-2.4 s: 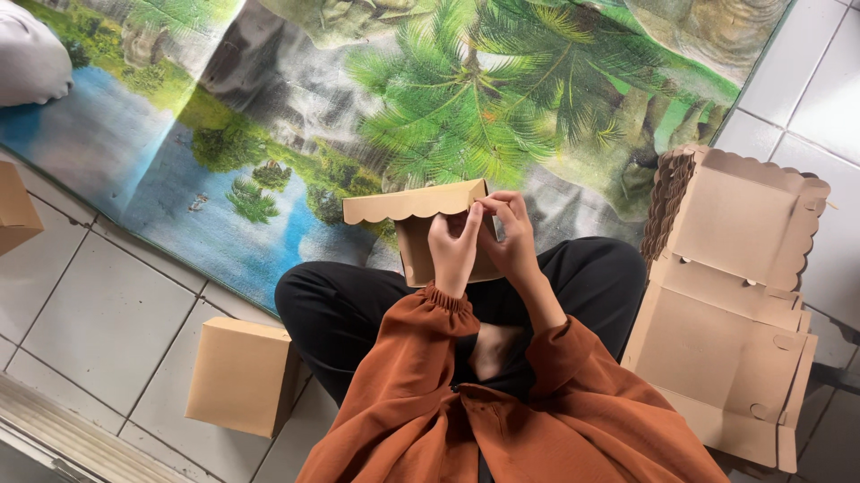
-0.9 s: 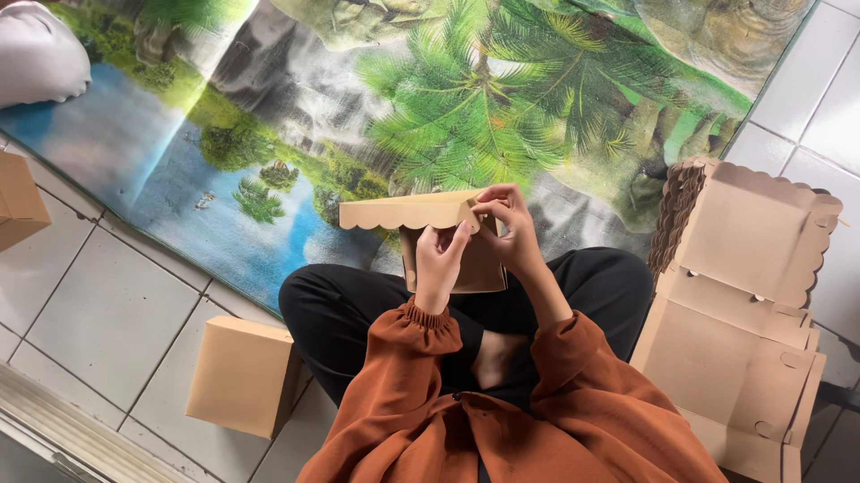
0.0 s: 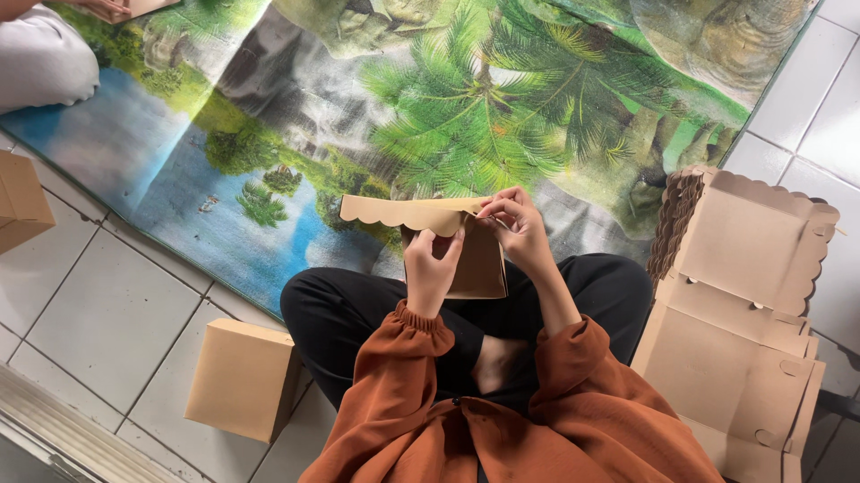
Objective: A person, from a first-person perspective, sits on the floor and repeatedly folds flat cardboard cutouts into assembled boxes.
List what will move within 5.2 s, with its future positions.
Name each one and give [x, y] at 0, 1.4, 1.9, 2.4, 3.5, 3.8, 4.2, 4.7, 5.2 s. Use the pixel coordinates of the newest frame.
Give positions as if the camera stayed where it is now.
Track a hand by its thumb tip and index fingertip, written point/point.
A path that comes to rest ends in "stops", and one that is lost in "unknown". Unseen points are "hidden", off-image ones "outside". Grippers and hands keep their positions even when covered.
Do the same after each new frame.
brown cardboard box with scalloped lid: [441, 237] [440, 236] [443, 235] [445, 233] [438, 238] [459, 239] [458, 240] [462, 239] [462, 231]
left hand: [460, 231]/[445, 243] [468, 232]/[454, 246] [467, 234]/[453, 248] [473, 227]/[465, 236] [484, 238]/[476, 255] [432, 255]/[441, 254] [397, 243]/[406, 242] [414, 262]/[412, 261] [416, 256]/[417, 257]
right hand: [479, 219]/[479, 215] [476, 226]/[477, 221] [483, 222]/[481, 218] [490, 219]/[486, 215] [489, 229]/[478, 229] [516, 230]/[513, 237] [513, 267]/[510, 268] [513, 266]/[511, 267] [518, 258]/[513, 258]

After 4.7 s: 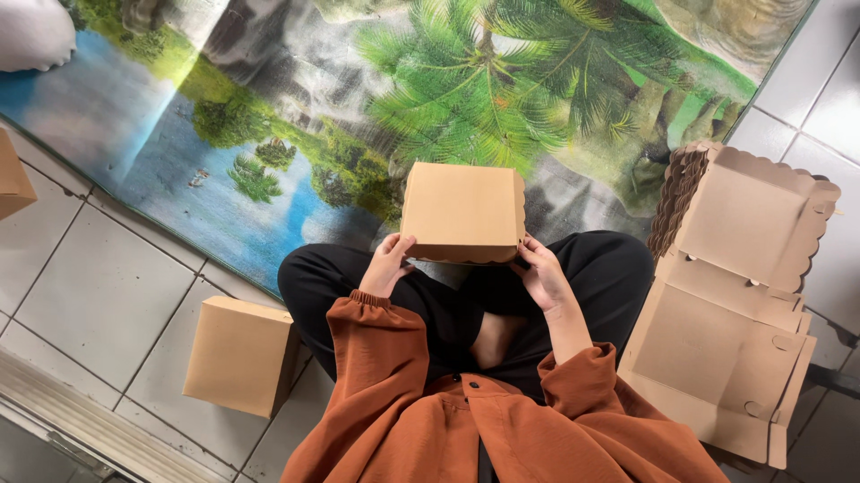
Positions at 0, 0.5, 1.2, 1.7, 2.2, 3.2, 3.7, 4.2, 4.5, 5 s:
brown cardboard box with scalloped lid: [464, 213] [464, 206] [472, 172] stops
left hand: [414, 236]/[412, 236] [417, 231]/[417, 232] [455, 233]/[439, 223] [463, 237]/[444, 223] [446, 222]/[450, 222] [448, 231]/[439, 227] [447, 230]/[441, 226] [446, 230]/[441, 225] [458, 227]/[441, 226] [448, 218]/[435, 216]
right hand: [516, 241]/[514, 242] [520, 232]/[515, 233] [505, 232]/[503, 221] [466, 224]/[468, 214] [466, 225]/[467, 218] [463, 236]/[469, 233] [456, 239]/[466, 231] [458, 232]/[468, 235] [460, 228]/[479, 229] [539, 180]/[549, 181]

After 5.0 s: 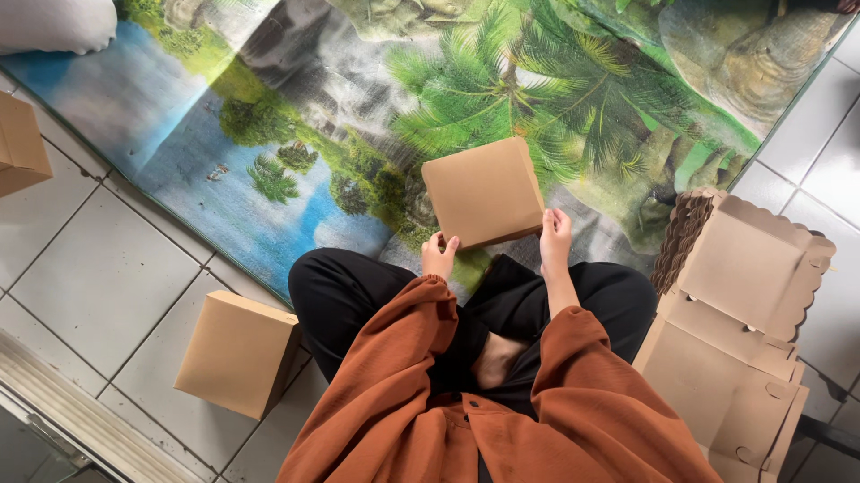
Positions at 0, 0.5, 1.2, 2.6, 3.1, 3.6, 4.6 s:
left hand: [456, 237]/[442, 233] [438, 227]/[425, 220] [428, 226]/[424, 221] [437, 218]/[429, 220] [436, 218]/[428, 224] [457, 247]/[450, 203] [442, 247]/[415, 207]
right hand: [549, 208]/[557, 210] [520, 220]/[527, 218] [520, 231]/[519, 226] [535, 226]/[541, 206] [536, 236]/[530, 206] [519, 245]/[510, 210] [499, 244]/[546, 205]

